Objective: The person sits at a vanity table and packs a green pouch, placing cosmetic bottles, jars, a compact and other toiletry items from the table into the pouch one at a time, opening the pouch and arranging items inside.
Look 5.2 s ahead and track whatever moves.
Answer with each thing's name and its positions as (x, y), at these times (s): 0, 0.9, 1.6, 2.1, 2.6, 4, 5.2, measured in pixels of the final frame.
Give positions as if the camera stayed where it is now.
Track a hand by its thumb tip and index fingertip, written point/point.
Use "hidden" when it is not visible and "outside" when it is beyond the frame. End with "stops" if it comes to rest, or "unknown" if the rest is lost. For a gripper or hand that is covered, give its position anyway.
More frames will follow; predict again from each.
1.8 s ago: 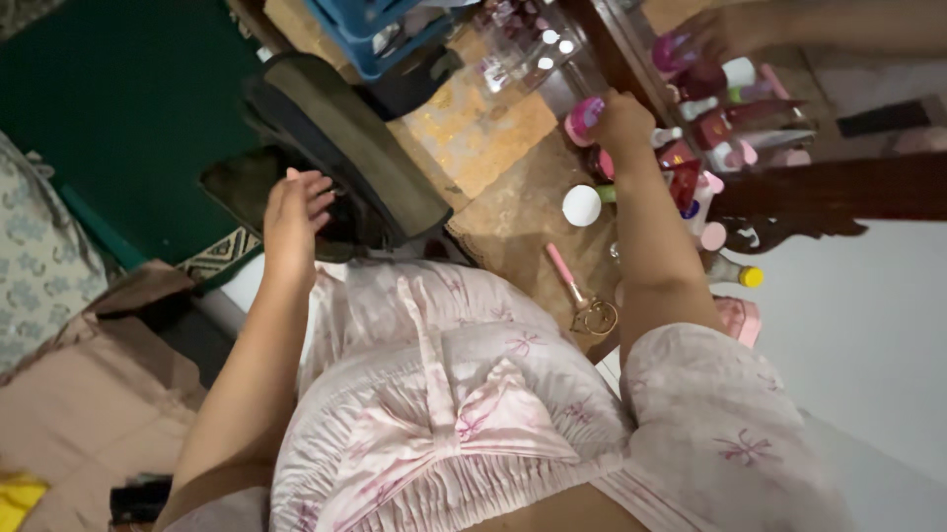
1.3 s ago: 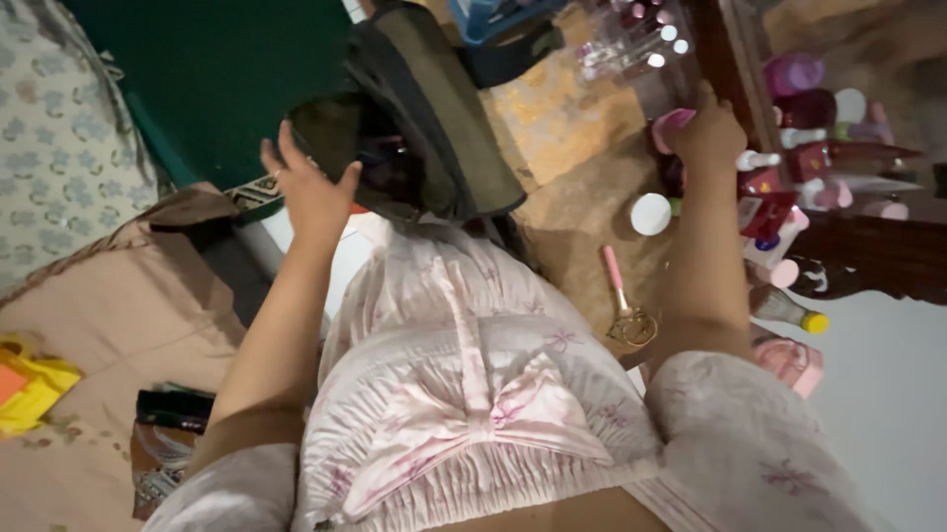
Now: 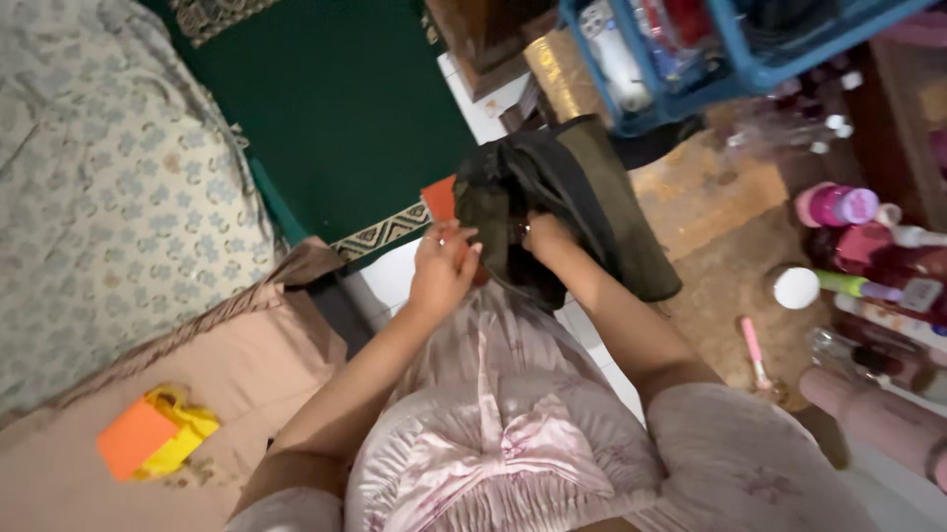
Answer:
olive green pouch: (570, 207) (530, 175) stops
clear glass perfume bottle: hidden (627, 284) (669, 290) (680, 308) (698, 339) stops
white cotton pad: hidden (741, 308) (709, 348) (680, 391) (730, 399) (751, 318) hidden
left hand: (479, 250)/(474, 232) (616, 247)/(668, 281) (670, 283)/(682, 283) (685, 288)/(704, 297) (713, 325)/(734, 336) (719, 390)/(717, 318) (713, 370)/(707, 330)
right hand: (527, 240)/(532, 227) (734, 318)/(787, 293) (701, 374)/(706, 373) (685, 406)/(686, 404) (745, 416)/(748, 416) (768, 330)/(763, 318) (674, 359)/(663, 343)

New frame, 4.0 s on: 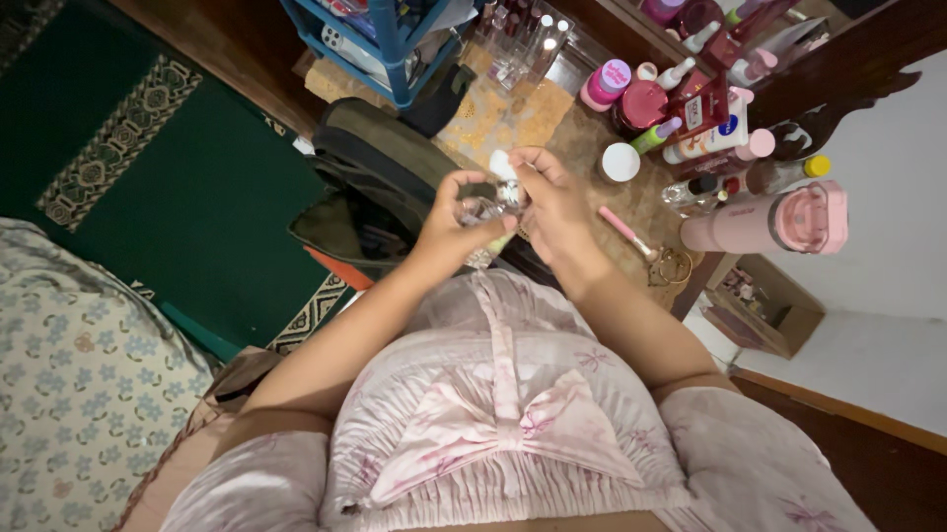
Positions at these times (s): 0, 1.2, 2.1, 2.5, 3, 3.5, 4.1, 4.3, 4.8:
olive green pouch: (370, 185) (370, 185) (370, 185) (370, 185) (370, 185) (370, 185) (370, 185) (370, 185) (425, 201)
clear glass perfume bottle: (490, 208) (465, 196) (662, 203) (688, 197) (690, 194) (690, 194) (687, 197) (685, 200) hidden
left hand: (508, 227)/(484, 178) (473, 203)/(448, 175) (557, 166)/(559, 181) (480, 171)/(482, 180) (467, 168)/(473, 178) (472, 166)/(477, 175) (472, 173)/(476, 183) (468, 172)/(472, 182) (447, 222)/(433, 205)
right hand: (518, 165)/(513, 159) (483, 230)/(470, 223) (673, 216)/(683, 193) (701, 195)/(707, 178) (714, 213)/(720, 206) (723, 210)/(721, 202) (700, 205)/(709, 183) (703, 199)/(702, 190) (633, 175)/(639, 176)

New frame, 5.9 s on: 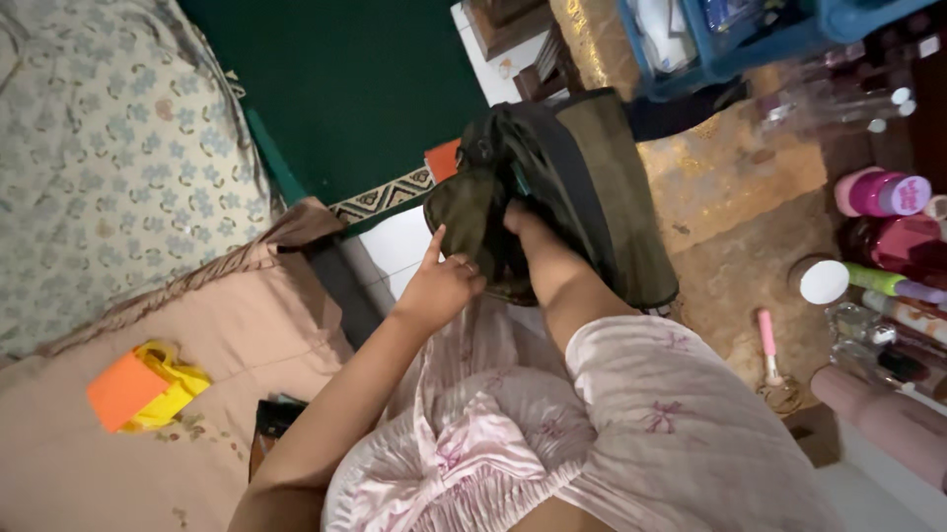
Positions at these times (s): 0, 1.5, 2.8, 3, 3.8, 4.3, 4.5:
thick pink makeup brush: (768, 344) (768, 344) (768, 344) (768, 344) (752, 371) (782, 330) (782, 317)
thin pink makeup brush: hidden (635, 354) (773, 330) (785, 335) (801, 335) stops
left hand: (465, 288)/(472, 286) (639, 369)/(610, 368) (696, 380)/(684, 364) (693, 381)/(681, 362) (716, 389)/(701, 372) (719, 371)/(705, 352) (721, 366)/(709, 339)
right hand: (488, 196)/(495, 190) (644, 379)/(678, 373) (788, 360)/(792, 353) (798, 364)/(801, 362) (782, 389)/(781, 368) (802, 354)/(809, 347) (806, 349)/(818, 335)

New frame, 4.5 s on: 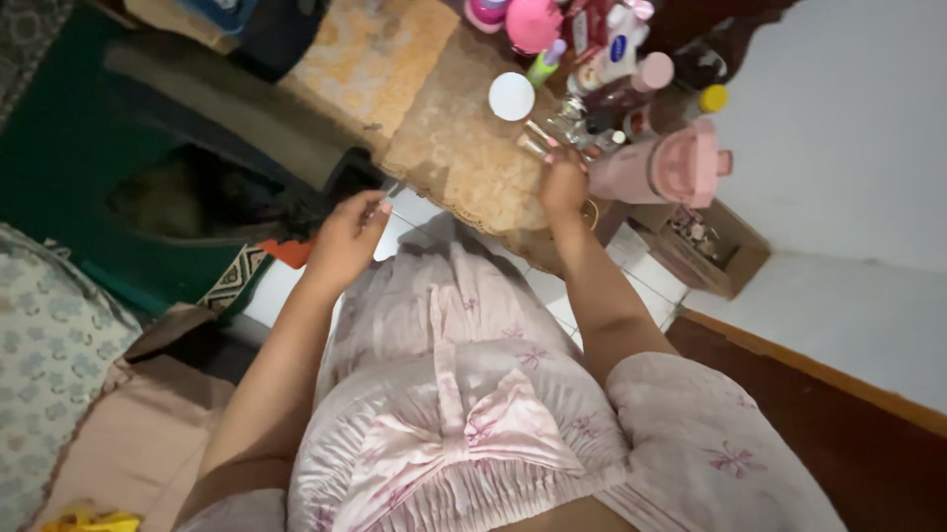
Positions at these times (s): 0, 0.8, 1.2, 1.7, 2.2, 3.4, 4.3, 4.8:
olive green pouch: (229, 148) (246, 160) (215, 164) (189, 161) (156, 165) (27, 213) stops
white cotton pad: hidden (271, 207) hidden hidden hidden hidden hidden (186, 159)
thick pink makeup brush: (539, 151) (571, 162) stops
rose gold square compact: hidden hidden hidden hidden hidden (220, 178) (141, 196) (177, 218)
left hand: (389, 206)/(383, 193) (192, 260)/(204, 256) (192, 281)/(200, 277) (176, 293)/(182, 288) (174, 285)/(178, 272) (183, 174)/(192, 147) (67, 182)/(113, 147) (106, 198)/(167, 163)
right hand: (551, 161)/(551, 145) (255, 216)/(251, 211) (255, 178)/(262, 170) (272, 186)/(273, 176) (240, 201)/(246, 186) (393, 130)/(415, 127) outside (172, 177)/(152, 152)

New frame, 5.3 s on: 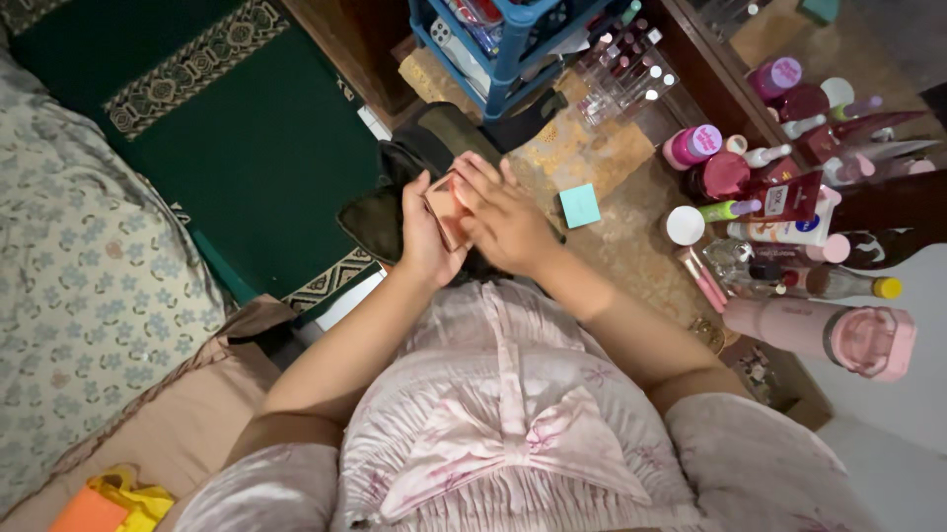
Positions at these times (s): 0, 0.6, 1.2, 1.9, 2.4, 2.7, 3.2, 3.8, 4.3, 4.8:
white cotton pad: hidden hidden hidden (462, 194) (480, 214) (490, 225) (662, 172) hidden hidden hidden
rose gold square compact: (450, 210) (460, 184) (446, 187) (444, 198) (454, 207) (463, 206) (651, 146) (641, 145) (631, 147) (631, 147)
left hand: (423, 171)/(474, 155) (418, 158)/(474, 147) (404, 152)/(458, 148) (403, 152)/(466, 143) (424, 162)/(473, 160) (430, 156)/(464, 168) (475, 140)/(494, 148) (457, 164)/(477, 168) (451, 161)/(470, 167) (444, 165)/(465, 168)
right hand: (460, 228)/(451, 185) (439, 262)/(431, 207) (465, 234)/(448, 214) (466, 230)/(457, 186) (459, 241)/(458, 186) (475, 230)/(475, 197) (667, 149)/(665, 141) (654, 143)/(654, 147) (659, 149)/(659, 155) (578, 195)/(608, 172)

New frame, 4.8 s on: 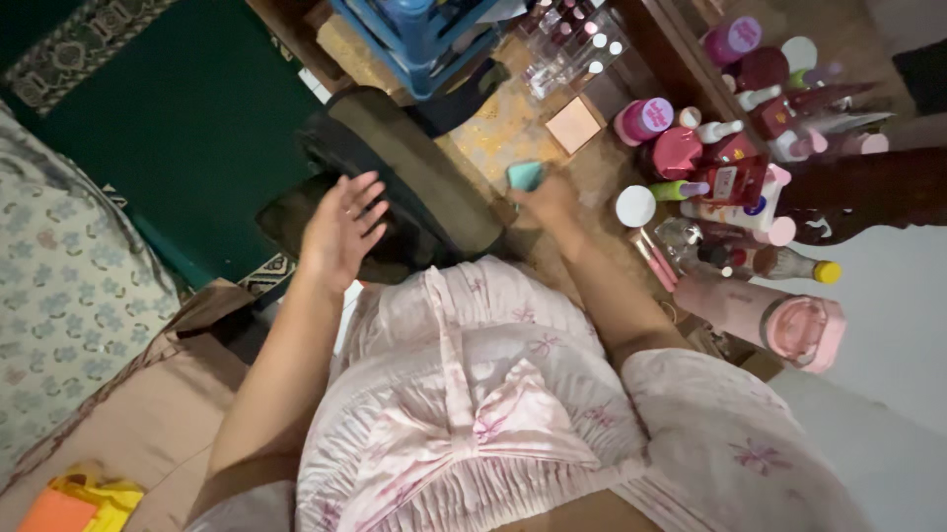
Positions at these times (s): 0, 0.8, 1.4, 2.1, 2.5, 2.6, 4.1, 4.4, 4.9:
white cotton pad: hidden (364, 194) (300, 227) (299, 257) (297, 249) (309, 206) (298, 252) (289, 223) (413, 185)
mint green square compact: (524, 177) (359, 210) (359, 213) (355, 202) (347, 197) (363, 205) (344, 171) (373, 163) (396, 187)
left hand: (341, 183)/(372, 178) (252, 212)/(312, 191) (257, 212)/(318, 183) (247, 198)/(313, 166) (245, 194)/(307, 160) (263, 198)/(324, 168) (237, 205)/(267, 165) (287, 201)/(320, 173) (305, 187)/(358, 187)
right hand: (507, 193)/(541, 164) (373, 212)/(359, 184) (318, 248)/(310, 240) (326, 263)/(294, 256) (329, 249)/(296, 244) (327, 224)/(301, 213) (328, 257)/(303, 252) (316, 244)/(291, 234) (410, 186)/(404, 187)

